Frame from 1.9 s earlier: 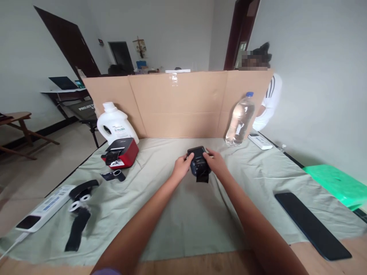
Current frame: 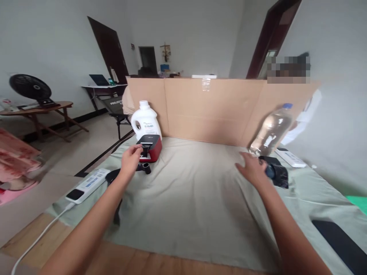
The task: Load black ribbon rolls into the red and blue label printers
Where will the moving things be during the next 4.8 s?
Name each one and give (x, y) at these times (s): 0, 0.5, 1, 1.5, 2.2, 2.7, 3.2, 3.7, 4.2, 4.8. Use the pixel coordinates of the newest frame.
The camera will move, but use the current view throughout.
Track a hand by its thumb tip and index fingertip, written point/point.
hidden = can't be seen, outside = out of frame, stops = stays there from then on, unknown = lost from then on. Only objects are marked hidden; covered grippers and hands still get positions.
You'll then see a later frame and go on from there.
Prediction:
red label printer: (149, 148) (148, 147) (157, 140) (201, 174) (203, 182) stops
right hand: (236, 164)/(237, 154) (149, 155)/(159, 142) (161, 148)/(169, 131) (204, 190)/(213, 169) (206, 200)/(219, 179) (206, 200)/(217, 177) (206, 200)/(216, 178) (206, 200)/(215, 178) (206, 200)/(216, 178) (220, 190)/(214, 176)

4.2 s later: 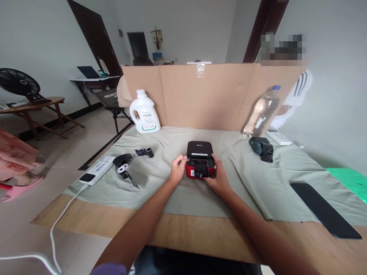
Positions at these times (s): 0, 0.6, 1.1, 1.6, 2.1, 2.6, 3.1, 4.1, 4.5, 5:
red label printer: (200, 160) (199, 159) (199, 160) (198, 159) (198, 161) (196, 159) stops
black ribbon roll with white core: hidden hidden hidden (202, 150) (176, 144) (152, 147) (132, 149) (137, 162) stops
left hand: (187, 155)/(184, 164) (186, 157)/(186, 165) (185, 156)/(188, 162) (185, 156)/(189, 159) (184, 156)/(189, 156) unknown
right hand: (204, 174)/(212, 154) (216, 163)/(210, 153) (200, 157)/(199, 158) (201, 142)/(200, 144) (179, 141)/(179, 142) (150, 142)/(152, 143) (130, 154)/(132, 148) (133, 166)/(137, 157) (147, 152)/(150, 152) (152, 146)/(150, 148)

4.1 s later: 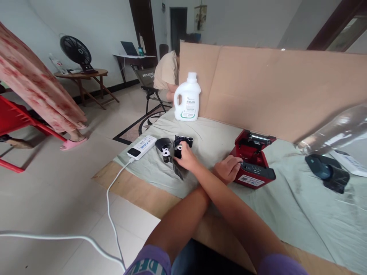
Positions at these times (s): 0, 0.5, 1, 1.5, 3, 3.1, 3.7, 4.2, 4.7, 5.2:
thin black ribbon roll: (189, 141) (189, 139) (195, 141) (251, 148) hidden hidden hidden hidden hidden hidden
left hand: (239, 164)/(245, 162) (238, 162)/(245, 162) (238, 164)/(244, 162) (234, 158)/(236, 157) (245, 175)/(252, 171) (245, 174)/(252, 165) (239, 162)/(240, 160) (240, 163)/(241, 156) (241, 161)/(242, 161) (240, 161)/(238, 154)
right hand: (176, 154)/(180, 145) (188, 142)/(191, 143) (196, 138)/(194, 139) (256, 152)/(247, 147) (271, 163)/(267, 152) (270, 162)/(266, 151) (266, 165)/(262, 151) (272, 164)/(259, 154) (270, 166)/(261, 150) (274, 170)/(265, 162)

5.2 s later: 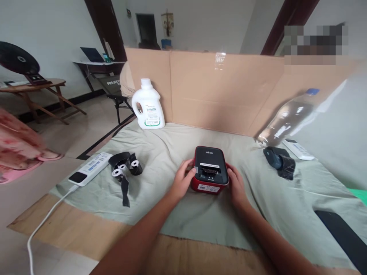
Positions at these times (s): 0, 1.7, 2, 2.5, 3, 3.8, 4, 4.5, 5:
blue label printer: (277, 160) (277, 160) (277, 160) (277, 160) (277, 160) (278, 157) (277, 158) (216, 167) (216, 172)
red label printer: (209, 170) (153, 131) stops
left hand: (195, 167)/(196, 158) (138, 204)/(141, 187) (149, 218)/(156, 200) (151, 221)/(155, 203) (149, 223)/(152, 205) (150, 220)/(152, 204) (150, 220)/(152, 205) (151, 219)/(153, 204) (152, 216)/(156, 205)
right hand: (227, 170)/(223, 162) (230, 233)/(223, 214) unknown

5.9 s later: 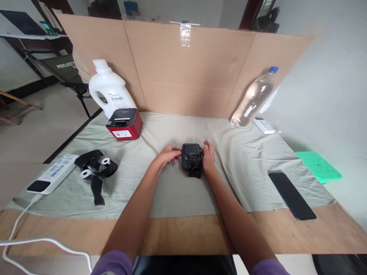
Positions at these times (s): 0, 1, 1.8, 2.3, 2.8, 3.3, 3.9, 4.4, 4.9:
black ribbon roll with white core: hidden hidden (193, 148) (134, 163) (124, 150) (123, 155) stops
black ribbon roll with long tail: (87, 175) (87, 175) (87, 175) (87, 175) (87, 175) (84, 174) (100, 166) (186, 141) (202, 148)
left hand: (183, 153)/(182, 153) (182, 140)/(179, 149) (190, 142)/(187, 144) (135, 159)/(136, 163) (125, 155)/(120, 149) (83, 168)/(80, 159) (105, 172)/(105, 164) (191, 148)/(189, 142) (202, 153)/(203, 144)

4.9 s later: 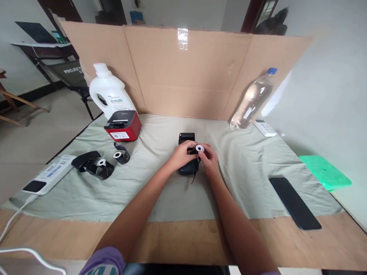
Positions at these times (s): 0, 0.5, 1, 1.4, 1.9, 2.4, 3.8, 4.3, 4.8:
black ribbon roll with long tail: (199, 150) (210, 148) (209, 151) (201, 149) (187, 149) (186, 149) (187, 152) hidden hidden
left hand: (199, 155)/(200, 147) (193, 150)/(192, 132) (181, 137)/(179, 127) (184, 141)/(186, 138) (180, 150)/(187, 145) (178, 149)/(185, 145) (188, 172)/(191, 166) (186, 176)/(190, 173) (186, 176)/(188, 174)
right hand: (200, 151)/(197, 146) (207, 148)/(208, 146) (208, 151)/(206, 143) (205, 150)/(203, 147) (192, 151)/(191, 148) (191, 150)/(190, 147) (193, 140)/(194, 132) (193, 150)/(192, 150) (192, 153)/(193, 147)

